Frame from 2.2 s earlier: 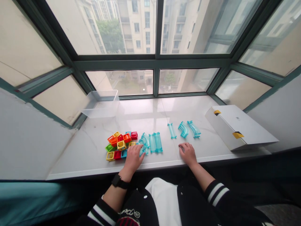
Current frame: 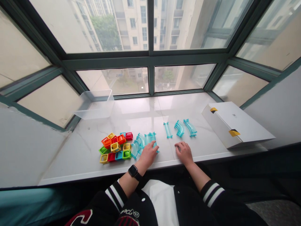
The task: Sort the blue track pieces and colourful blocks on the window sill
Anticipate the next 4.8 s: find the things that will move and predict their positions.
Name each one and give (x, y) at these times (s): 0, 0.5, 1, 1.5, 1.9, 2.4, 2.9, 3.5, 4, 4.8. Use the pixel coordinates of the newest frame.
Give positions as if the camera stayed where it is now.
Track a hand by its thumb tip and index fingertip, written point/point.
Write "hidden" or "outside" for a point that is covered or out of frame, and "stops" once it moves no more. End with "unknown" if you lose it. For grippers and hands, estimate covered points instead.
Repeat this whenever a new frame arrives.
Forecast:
straight translucent blue track piece: (154, 140) (154, 142) (156, 144) (163, 135) (167, 134) (168, 132) (168, 128) stops
left hand: (155, 153)/(158, 149) (155, 150)/(160, 151) (155, 139)/(152, 141) (163, 143)/(161, 138) (167, 143)/(164, 140) (168, 141)/(165, 139) (169, 141)/(169, 135) stops
right hand: (178, 147)/(175, 146) (177, 147)/(175, 146) (165, 153)/(162, 148) (167, 146)/(166, 144) (170, 144)/(170, 139) (171, 141)/(168, 140) (173, 136)/(170, 133) stops

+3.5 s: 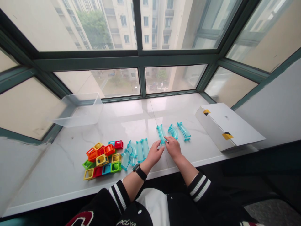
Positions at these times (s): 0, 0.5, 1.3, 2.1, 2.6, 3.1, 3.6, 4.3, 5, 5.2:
left hand: (163, 147)/(162, 140) (163, 148)/(162, 141) (163, 149)/(161, 140) (164, 150)/(161, 141) (164, 151)/(162, 141) (164, 151)/(162, 141) (165, 151)/(161, 141) (162, 151)/(158, 140) (122, 168)/(125, 161) (125, 166)/(127, 160)
right hand: (167, 141)/(163, 137) (167, 141)/(163, 137) (166, 141)/(163, 138) (166, 141)/(162, 138) (166, 141)/(163, 138) (166, 141)/(162, 138) (166, 141)/(162, 138) (172, 147)/(169, 142) (177, 147)/(175, 144) (177, 147)/(175, 143)

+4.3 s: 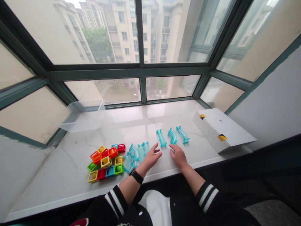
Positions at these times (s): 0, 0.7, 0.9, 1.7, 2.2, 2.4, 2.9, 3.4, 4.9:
straight translucent blue track piece: (146, 149) (146, 149) (146, 149) (146, 149) (146, 149) (146, 149) (146, 149) (150, 152) (161, 139)
left hand: (162, 153)/(159, 143) (126, 169)/(128, 163) (129, 167)/(130, 162) (131, 167)/(132, 159) (146, 164)/(148, 156) (147, 163)/(149, 163) (149, 168)/(153, 167) (145, 165)/(148, 157) (161, 148)/(162, 147)
right hand: (172, 150)/(169, 145) (177, 150)/(175, 147) (177, 150)/(174, 146) (177, 150)/(175, 147) (177, 150)/(175, 147) (177, 150)/(175, 147) (170, 157)/(167, 156) (156, 157)/(156, 160) (165, 150)/(162, 144)

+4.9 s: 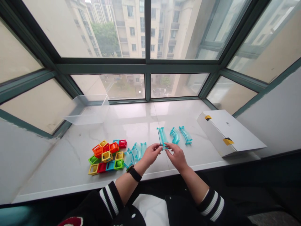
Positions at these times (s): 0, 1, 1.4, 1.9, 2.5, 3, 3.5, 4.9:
left hand: (163, 147)/(163, 146) (165, 148)/(164, 140) (164, 147)/(164, 140) (164, 148)/(163, 141) (163, 149)/(163, 141) (163, 148)/(163, 141) (163, 148)/(163, 141) (133, 161)/(134, 157)
right hand: (167, 149)/(164, 143) (169, 141)/(165, 137) (169, 141)/(165, 136) (168, 141)/(164, 137) (168, 141)/(165, 136) (168, 141)/(165, 136) (168, 141)/(165, 136) (163, 154)/(160, 150)

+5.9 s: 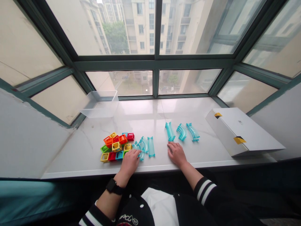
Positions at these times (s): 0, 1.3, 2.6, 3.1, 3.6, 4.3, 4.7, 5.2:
curved translucent blue track piece: (140, 151) (133, 149) (139, 143) (139, 138) (148, 145) (159, 149) (161, 142) (161, 142)
curved translucent blue track piece: (144, 144) (144, 151) (147, 142) (154, 144) (169, 149) (169, 149) (165, 144) (164, 138)
left hand: (138, 157)/(142, 153) (127, 147)/(127, 143) (132, 143)/(132, 138) (133, 142)/(132, 137) (148, 150)/(148, 148) (155, 154)/(158, 152) (163, 153)/(164, 152) (162, 144)/(161, 145)
right hand: (169, 149)/(167, 145) (169, 149)/(167, 145) (164, 148)/(162, 141) (154, 145)/(151, 146) (167, 151)/(166, 148) (167, 153)/(167, 148) (163, 148)/(163, 144) (164, 152)/(166, 140)

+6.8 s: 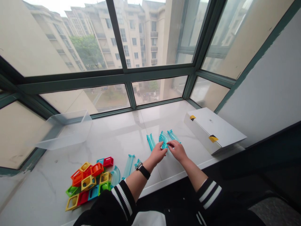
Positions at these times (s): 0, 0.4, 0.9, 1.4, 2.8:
curved translucent blue track piece: (138, 164) (138, 164) (138, 164) hidden (137, 181)
left hand: (168, 149)/(164, 141) (168, 149)/(163, 141) (167, 149)/(162, 141) (161, 153)/(160, 144) (144, 181)/(143, 175)
right hand: (169, 146)/(166, 145) (169, 146)/(166, 145) (169, 146)/(166, 145) (169, 147)/(167, 142) (150, 182)/(147, 176)

